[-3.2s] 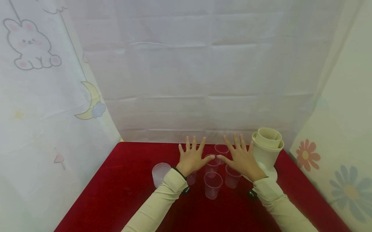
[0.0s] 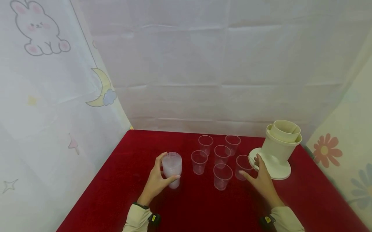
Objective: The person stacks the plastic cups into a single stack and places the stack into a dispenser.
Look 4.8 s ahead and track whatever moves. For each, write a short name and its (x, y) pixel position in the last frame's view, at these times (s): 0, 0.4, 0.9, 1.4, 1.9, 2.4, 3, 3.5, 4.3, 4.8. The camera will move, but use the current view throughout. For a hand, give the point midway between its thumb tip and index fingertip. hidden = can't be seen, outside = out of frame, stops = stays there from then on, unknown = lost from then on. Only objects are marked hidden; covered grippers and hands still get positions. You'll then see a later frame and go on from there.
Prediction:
clear plastic cup: (243, 167) (243, 167) (244, 167) (244, 166) (246, 165) (247, 163) (249, 162) (250, 159) (248, 155) (245, 154)
left hand: (176, 165) (180, 166) (181, 167) (181, 167) (181, 167) (181, 167) (182, 167) stops
right hand: (255, 163) (252, 162) (250, 164) (251, 162) (253, 161) (254, 159) (257, 159) (257, 155) (255, 152) (253, 151)

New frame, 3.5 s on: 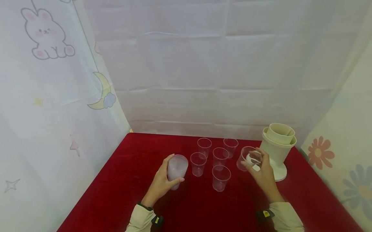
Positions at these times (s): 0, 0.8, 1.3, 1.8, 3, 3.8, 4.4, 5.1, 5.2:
clear plastic cup: (248, 159) (245, 155) (242, 153) (239, 152) (231, 148) (224, 147) (217, 146) (213, 146) (212, 146)
right hand: (254, 156) (252, 153) (250, 152) (246, 151) (237, 147) (229, 147) (223, 145) (218, 146) (217, 146)

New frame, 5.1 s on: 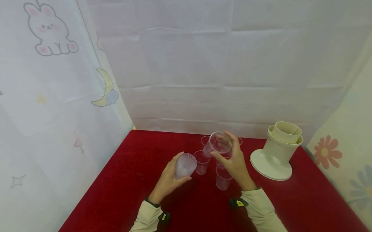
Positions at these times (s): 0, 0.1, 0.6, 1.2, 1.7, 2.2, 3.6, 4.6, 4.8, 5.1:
clear plastic cup: (217, 144) (216, 144) (212, 146) (203, 148) (199, 150) (196, 154) (189, 163) (188, 165) hidden hidden
right hand: (222, 145) (222, 145) (216, 146) (207, 148) (202, 150) (200, 153) (195, 159) (198, 159) (201, 159) (207, 157)

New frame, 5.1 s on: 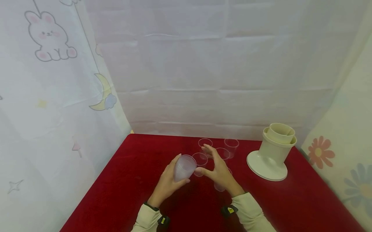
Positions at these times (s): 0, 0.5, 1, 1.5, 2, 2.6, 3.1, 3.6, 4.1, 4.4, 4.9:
right hand: (204, 158) (209, 157) (214, 156) (219, 157) (224, 159) (228, 163) (229, 166) (229, 167) (228, 169) (227, 170) (226, 172)

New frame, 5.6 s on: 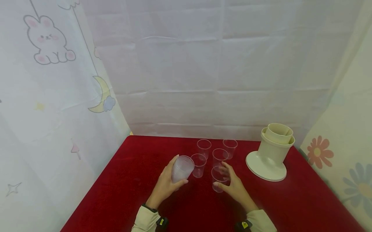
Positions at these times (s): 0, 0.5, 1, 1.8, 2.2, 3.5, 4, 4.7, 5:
clear plastic cup: (220, 179) (220, 178) (220, 176) (219, 174) (219, 173) (220, 164) (219, 161) (214, 153) (209, 151)
right hand: (223, 173) (223, 173) (223, 171) (222, 169) (222, 168) (223, 162) (222, 157) (216, 151) (212, 150)

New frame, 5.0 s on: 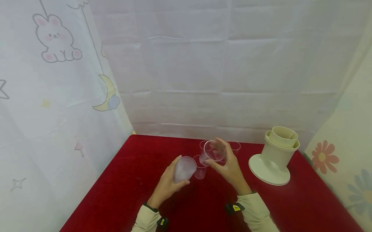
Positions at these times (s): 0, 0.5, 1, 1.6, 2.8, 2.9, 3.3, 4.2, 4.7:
clear plastic cup: (212, 153) (207, 152) (201, 154) (195, 157) (190, 161) (190, 162) (189, 164) (188, 166) (187, 166)
right hand: (215, 151) (210, 151) (203, 152) (197, 154) (192, 159) (191, 159) (191, 162) stops

